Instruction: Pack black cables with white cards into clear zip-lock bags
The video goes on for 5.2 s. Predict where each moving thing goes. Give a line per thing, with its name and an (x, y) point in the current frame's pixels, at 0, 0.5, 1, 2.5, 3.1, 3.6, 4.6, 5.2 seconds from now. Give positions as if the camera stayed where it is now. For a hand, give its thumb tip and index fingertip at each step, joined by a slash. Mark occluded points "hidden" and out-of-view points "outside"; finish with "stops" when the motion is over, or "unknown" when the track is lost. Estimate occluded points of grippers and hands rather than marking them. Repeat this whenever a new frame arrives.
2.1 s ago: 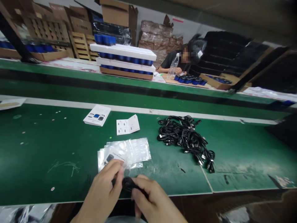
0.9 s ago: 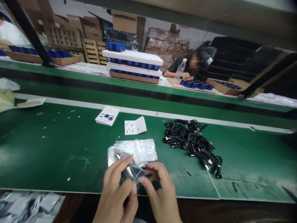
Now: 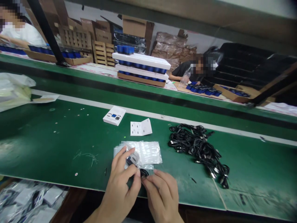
clear zip-lock bag with white card: (135, 164) (136, 168) (133, 188) (135, 181) (135, 187) (135, 190) (134, 191) (133, 195)
coiled black cable: (140, 170) (139, 173) (130, 188) (135, 183) (135, 190) (135, 193) (134, 193) (133, 199)
left hand: (135, 173)/(139, 181) (145, 190)/(145, 188) (139, 190)/(137, 196) (134, 177)/(136, 178) (134, 171)/(136, 181) (133, 173)/(131, 185) (130, 175)/(132, 180) (132, 175)/(133, 184)
right hand: (151, 184)/(144, 180) (145, 178)/(146, 184) (138, 187)/(146, 178) (138, 175)/(136, 185) (141, 170)/(138, 178) (139, 172)/(138, 182) (147, 175)/(141, 179) (143, 176)/(140, 184)

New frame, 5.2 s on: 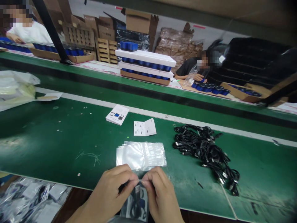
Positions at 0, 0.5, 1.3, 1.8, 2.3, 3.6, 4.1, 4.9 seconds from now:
clear zip-lock bag with white card: (136, 200) (127, 216) hidden hidden hidden hidden hidden hidden
coiled black cable: (137, 204) (128, 218) hidden hidden hidden hidden hidden hidden
clear zip-lock bag: hidden hidden (137, 159) (129, 169) (116, 161) (123, 160) (118, 169) (119, 167)
left hand: (136, 178)/(136, 187) (126, 196)/(132, 202) (94, 176)/(100, 168) (122, 159)/(121, 147) (115, 152)/(113, 140) (128, 176)/(129, 187) (131, 174)/(126, 190) (125, 172)/(119, 186)
right hand: (147, 180)/(144, 188) (131, 199)/(136, 203) (138, 166)/(132, 163) (143, 171)/(143, 160) (143, 164)/(141, 149) (130, 183)/(130, 172) (136, 177)/(131, 184) (138, 122)/(142, 122)

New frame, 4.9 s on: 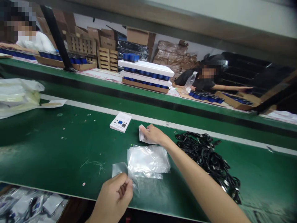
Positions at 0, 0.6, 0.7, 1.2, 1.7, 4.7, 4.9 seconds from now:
clear zip-lock bag: (124, 176) (124, 176) (124, 176) (124, 157) (122, 158) hidden (131, 166)
white printed card: (147, 134) (147, 134) (147, 134) (133, 183) (131, 186) hidden (132, 163)
left hand: (131, 181)/(125, 195) (132, 181)/(128, 195) (132, 181)/(128, 195) (123, 160)/(126, 169) (118, 162)/(121, 171) unknown
right hand: (141, 130)/(144, 130) (143, 130)/(145, 132) (144, 130)/(145, 130) (140, 185)/(135, 189) (129, 194)/(126, 203) (173, 138)/(174, 134) (177, 138)/(173, 129)

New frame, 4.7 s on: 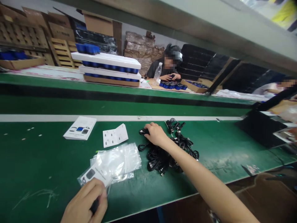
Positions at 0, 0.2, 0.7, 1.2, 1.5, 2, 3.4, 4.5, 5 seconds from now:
clear zip-lock bag: hidden (94, 179) (90, 182) (93, 185) (101, 185) (108, 197) (105, 220) (108, 208) (102, 210)
white printed card: hidden (93, 177) (89, 180) (91, 183) (98, 180) (105, 195) outside hidden hidden
coiled black cable: (145, 131) (145, 131) (117, 194) (118, 202) (107, 197) (105, 198) outside (108, 206) (108, 212)
right hand: (144, 133)/(144, 128) (145, 132)/(141, 124) (125, 195)/(122, 191) (121, 203)/(123, 203) (118, 210)/(111, 205) (120, 201)/(118, 201) (118, 195)/(119, 208) unknown

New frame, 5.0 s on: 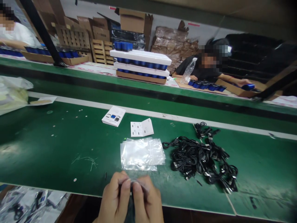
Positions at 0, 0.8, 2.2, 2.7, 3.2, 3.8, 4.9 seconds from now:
clear zip-lock bag: (133, 188) (136, 193) (131, 206) hidden hidden hidden hidden
white printed card: hidden (136, 197) (131, 208) hidden hidden hidden hidden
coiled black cable: (138, 190) (137, 198) (132, 207) hidden hidden hidden hidden
clear zip-lock bag: hidden hidden hidden (138, 155) (131, 161) (130, 172) (132, 163)
left hand: (128, 178)/(130, 188) (132, 176)/(131, 188) (129, 190)/(131, 201) unknown
right hand: (137, 182)/(129, 191) (144, 177)/(143, 189) (136, 193)/(136, 203) (145, 162)/(138, 160) (134, 182)/(127, 180) (140, 170)/(146, 157) (141, 168)/(153, 164)

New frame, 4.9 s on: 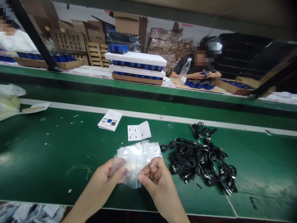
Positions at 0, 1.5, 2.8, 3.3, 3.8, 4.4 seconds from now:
clear zip-lock bag: (129, 170) (115, 184) (121, 185) (107, 159) (98, 151) (116, 163)
white printed card: hidden hidden (138, 131) (135, 182) (114, 202) (125, 193)
left hand: (125, 165)/(124, 161) (125, 190)/(121, 208) (119, 181)/(113, 199) (105, 165)/(109, 172) (94, 165)/(96, 175) (110, 178)/(112, 186)
right hand: (138, 175)/(151, 170) (140, 184)/(136, 195) (126, 127)/(139, 130) (130, 176)/(135, 185) (106, 214)/(121, 182) (132, 201)/(125, 190)

